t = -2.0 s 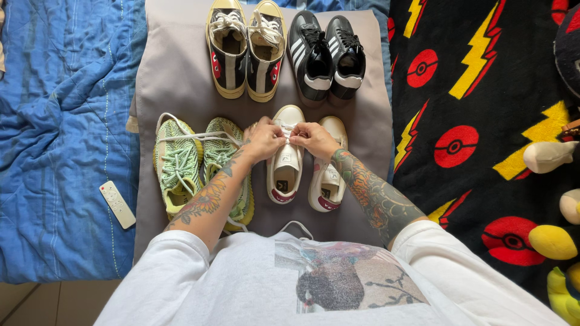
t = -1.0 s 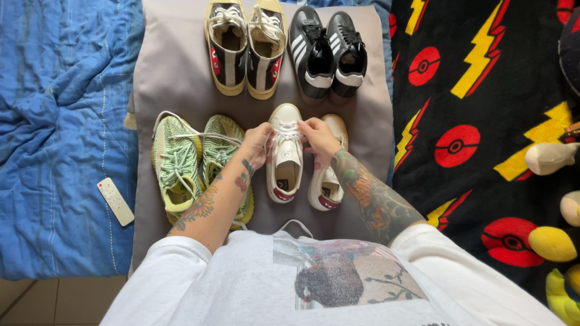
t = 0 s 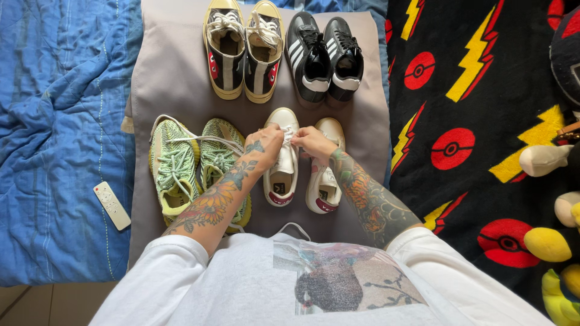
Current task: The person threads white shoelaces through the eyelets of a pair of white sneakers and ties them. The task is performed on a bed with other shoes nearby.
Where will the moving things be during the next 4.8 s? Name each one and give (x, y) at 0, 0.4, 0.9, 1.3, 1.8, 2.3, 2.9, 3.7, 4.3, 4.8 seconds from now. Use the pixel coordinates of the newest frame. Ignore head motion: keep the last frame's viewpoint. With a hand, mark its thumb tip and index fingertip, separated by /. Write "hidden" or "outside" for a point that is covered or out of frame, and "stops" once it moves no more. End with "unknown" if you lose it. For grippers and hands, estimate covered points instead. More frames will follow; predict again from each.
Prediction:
white sneaker with maroon heel: (282, 158) (281, 156) (282, 158) (285, 158) (283, 158) (282, 160) (277, 180) (289, 160) (291, 157) (290, 147)
white shoelace: (288, 137) (284, 134) (277, 139) (279, 141) (275, 141) (258, 143) (225, 151) (245, 168) (281, 147) (287, 134)
left hand: (277, 143)/(282, 136) (279, 139)/(277, 138) (267, 137)/(268, 141) (266, 149)/(260, 154) (264, 139)/(264, 141) (216, 135)/(215, 138) (147, 151)/(155, 157) (170, 79)/(166, 95) (289, 119)/(285, 116) (285, 145)/(283, 144)
right hand: (291, 137)/(291, 141) (290, 138)/(292, 142) (287, 156)/(293, 145) (297, 166)/(294, 153) (298, 171)/(294, 158) (285, 167)/(283, 154) (237, 146)/(235, 149) (298, 167)/(289, 166) (292, 159)/(289, 155) (293, 159)/(291, 156)

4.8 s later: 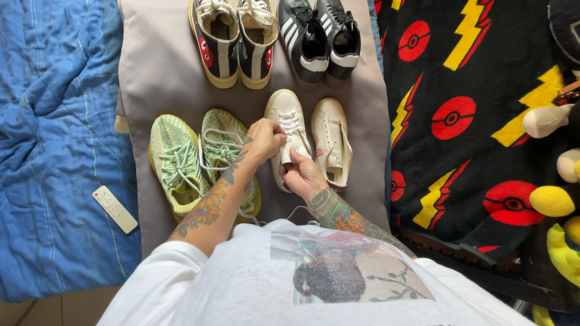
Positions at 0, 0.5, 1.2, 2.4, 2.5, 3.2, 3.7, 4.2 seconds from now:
white sneaker with maroon heel: (289, 138) (290, 139) (290, 138) (290, 140) (291, 141) (291, 144) (291, 151) (284, 143)
white shoelace: (286, 125) (287, 125) (288, 126) (294, 125) (295, 127) (303, 136) (356, 136) (282, 119)
left hand: (285, 137)/(283, 136) (283, 131)/(280, 131) (285, 132)/(282, 131) (286, 130)/(285, 124) (288, 132)/(289, 126) (305, 110)/(308, 107) (480, 40)/(477, 55) (276, 134)/(266, 130)
right hand: (294, 150)/(291, 146) (292, 150)/(290, 146) (293, 150)/(290, 145) (289, 148)/(287, 144) (289, 148)/(287, 143) (286, 146)/(285, 143) (283, 147)/(278, 148) (293, 126)/(292, 109)

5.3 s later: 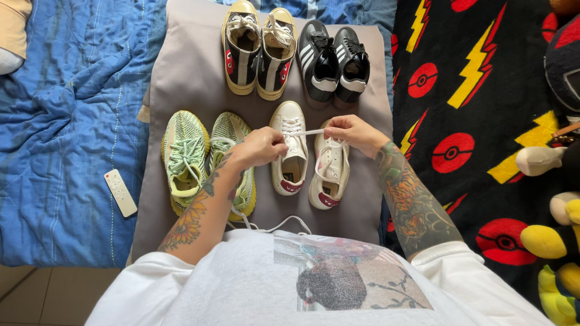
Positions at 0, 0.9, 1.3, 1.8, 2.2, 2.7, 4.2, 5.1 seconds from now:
white shoelace: (299, 132) (301, 130) (299, 134) (306, 150) (377, 156) (305, 126) (319, 110) (300, 130)
left hand: (279, 149)/(279, 152) (283, 141)/(284, 150) (271, 179)/(276, 190) (247, 134)/(257, 127) (409, 160)/(412, 159) (309, 118)/(307, 116) (309, 113)/(308, 117) (297, 131)/(296, 127)
right hand: (325, 131)/(325, 136) (351, 127)/(345, 129) (403, 129)/(391, 134) (471, 185)/(469, 168) (456, 165)/(453, 165) (297, 139)/(305, 133) (362, 106)/(360, 100) (303, 137)/(306, 135)

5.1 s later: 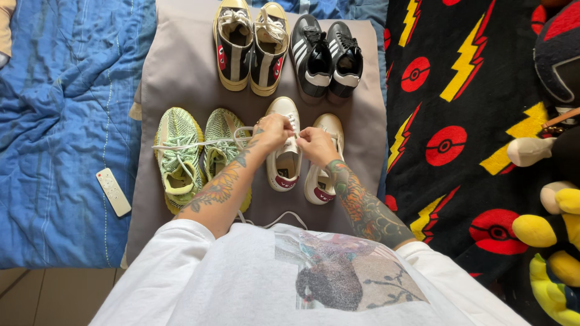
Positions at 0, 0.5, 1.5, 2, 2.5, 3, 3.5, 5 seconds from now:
white shoelace: (295, 133) (300, 133) (301, 131) (308, 131) (297, 130) (295, 133) (290, 130) (292, 138)
left hand: (291, 134)/(290, 130) (297, 133)/(294, 132) (276, 157)/(273, 113) (270, 159)/(261, 121) (296, 156)/(297, 137) (291, 138)/(292, 137) (287, 134)/(285, 131) (274, 152)/(275, 123)
right hand: (298, 140)/(300, 138) (304, 138)/(300, 136) (331, 125)/(331, 128) (528, 107)/(524, 112) (309, 132)/(305, 129) (303, 139)/(304, 136) (297, 137)/(297, 131) (315, 140)/(319, 144)

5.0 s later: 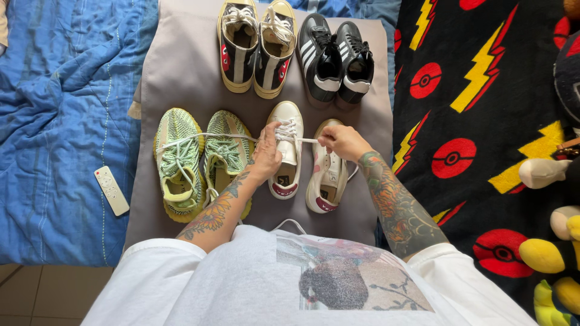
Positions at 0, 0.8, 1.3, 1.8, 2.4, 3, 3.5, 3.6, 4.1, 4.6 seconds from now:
white sneaker with maroon heel: (285, 150) (283, 165) (283, 165) (283, 165) (279, 162) (281, 161) (291, 159) stops
white shoelace: (295, 137) (276, 141) (260, 151) (293, 173) (299, 154) (290, 151) (285, 143) (284, 143) (284, 141) (283, 149)
left hand: (276, 151)/(277, 121) (248, 142)/(244, 144) (244, 144)/(239, 139) (262, 118)/(268, 115) (273, 156)/(269, 148) (268, 151)/(270, 147) (277, 156)/(283, 151) (277, 156)/(283, 151) (276, 154)/(280, 150) (244, 128)/(245, 127)
right hand: (319, 140)/(322, 144) (293, 149)/(297, 144) (269, 151)/(263, 153) (342, 110)/(331, 108) (390, 81)/(408, 84) (301, 126)/(310, 116) (290, 144)/(289, 142) (290, 145)/(289, 143) (286, 148)/(286, 144) (291, 171)/(306, 136)

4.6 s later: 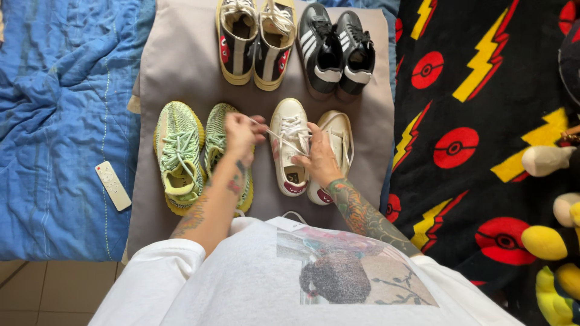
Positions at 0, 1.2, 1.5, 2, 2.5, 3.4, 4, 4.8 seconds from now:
white shoelace: (285, 138) (282, 127) (285, 130) (293, 147) (296, 160) (278, 135) (281, 131) (283, 135)
left hand: (245, 117)/(245, 116) (269, 133)/(265, 132) (266, 133)/(264, 133) (254, 115)/(250, 122) (256, 94)/(247, 85) (276, 140)/(276, 137) (236, 117)/(239, 119) (261, 125)/(265, 123)
right hand: (293, 159)/(307, 123) (296, 135)/(298, 135) (312, 139)/(310, 142) (357, 139)/(347, 139) (410, 120)/(406, 108) (284, 138)/(282, 135) (293, 152)/(308, 135) (295, 154)/(305, 126)

